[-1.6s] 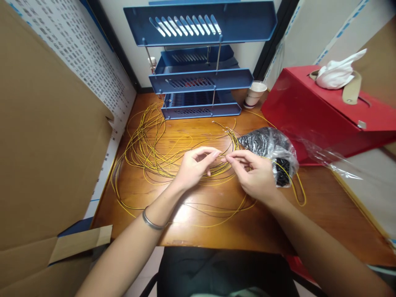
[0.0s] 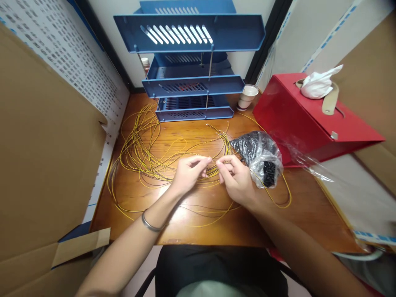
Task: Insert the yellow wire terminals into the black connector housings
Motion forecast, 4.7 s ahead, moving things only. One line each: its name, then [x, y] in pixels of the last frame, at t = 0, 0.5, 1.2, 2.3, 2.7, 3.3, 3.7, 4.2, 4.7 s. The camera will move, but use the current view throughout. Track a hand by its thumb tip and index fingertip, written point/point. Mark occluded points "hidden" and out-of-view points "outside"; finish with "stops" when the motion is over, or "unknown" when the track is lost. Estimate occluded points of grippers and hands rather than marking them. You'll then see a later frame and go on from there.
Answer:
left hand: [213, 159]/[212, 165] [215, 166]/[216, 167] [215, 160]/[209, 165] [212, 166]/[214, 160] [213, 166]/[216, 168] [214, 165]/[214, 167] [216, 166]/[213, 168] [217, 167]/[212, 168] [212, 161]/[212, 168]

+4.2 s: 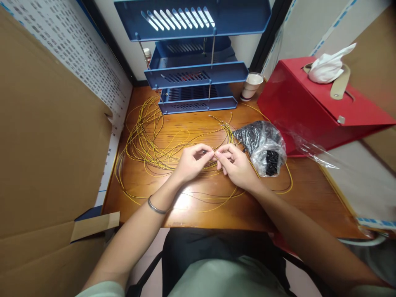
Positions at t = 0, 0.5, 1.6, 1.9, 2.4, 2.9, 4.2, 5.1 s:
left hand: [218, 153]/[214, 156] [214, 148]/[214, 156] [208, 144]/[211, 157] [214, 151]/[214, 157] [215, 146]/[209, 160] [214, 153]/[216, 147] [215, 152]/[214, 157] [210, 146]/[211, 157]

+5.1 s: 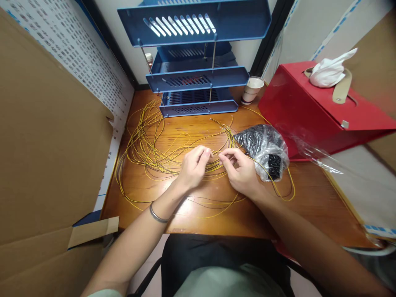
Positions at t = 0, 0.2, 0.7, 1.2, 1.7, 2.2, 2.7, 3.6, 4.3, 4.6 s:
left hand: [211, 150]/[212, 161] [215, 155]/[215, 160] [215, 151]/[211, 165] [205, 145]/[206, 158] [215, 155]/[215, 159] [209, 150]/[214, 143] [216, 154]/[217, 152] stops

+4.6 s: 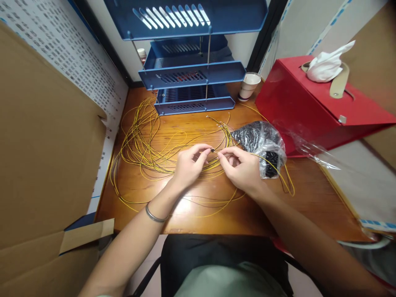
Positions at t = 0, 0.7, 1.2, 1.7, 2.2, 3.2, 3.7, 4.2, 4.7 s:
left hand: [210, 151]/[213, 150] [211, 153]/[214, 150] [211, 154]/[215, 151] [213, 153]/[213, 154] [212, 153]/[214, 153] [215, 156]/[215, 162] [215, 151]/[211, 152] [216, 154]/[217, 149] [215, 156]/[217, 156]
right hand: [220, 155]/[218, 155] [219, 156]/[217, 157] [218, 157]/[216, 158] [219, 155]/[217, 157] [221, 154]/[220, 154] [216, 157]/[214, 159] [223, 147]/[224, 148] [216, 152]/[217, 154] [218, 154]/[218, 156]

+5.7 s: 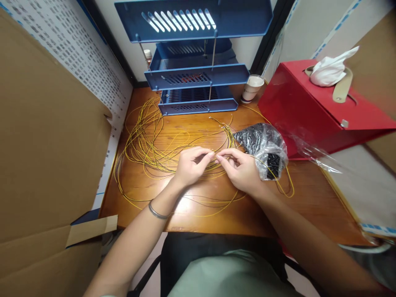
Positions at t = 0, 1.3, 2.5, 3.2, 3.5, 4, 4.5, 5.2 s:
left hand: [216, 154]/[215, 159] [212, 153]/[215, 150] [217, 156]/[218, 154] [215, 152]/[216, 159] [215, 151]/[215, 160] [209, 148]/[214, 146] [217, 156]/[213, 154] [219, 158]/[214, 154]

